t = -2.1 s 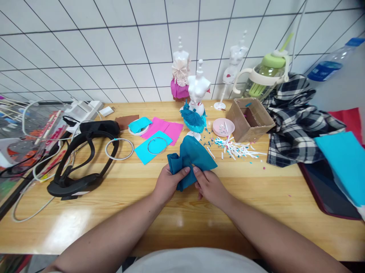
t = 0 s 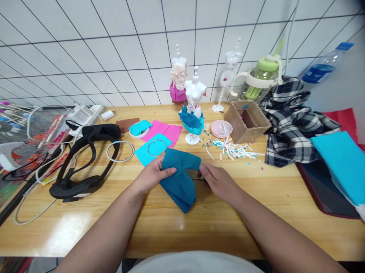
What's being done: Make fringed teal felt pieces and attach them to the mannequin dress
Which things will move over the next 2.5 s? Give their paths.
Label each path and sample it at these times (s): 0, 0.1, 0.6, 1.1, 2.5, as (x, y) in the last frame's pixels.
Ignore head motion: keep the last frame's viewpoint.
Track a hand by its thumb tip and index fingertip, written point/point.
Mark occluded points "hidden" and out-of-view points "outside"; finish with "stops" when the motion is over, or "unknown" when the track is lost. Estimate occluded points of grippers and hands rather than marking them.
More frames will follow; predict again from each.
dark teal felt sheet: (180, 177) (182, 178) (185, 177) stops
left hand: (179, 170)/(179, 163) (180, 173)/(180, 164) (186, 176)/(185, 164) stops
right hand: (200, 167)/(200, 179) (200, 167)/(202, 177) (203, 166)/(208, 174) (203, 164)/(204, 174) (196, 170)/(200, 181)

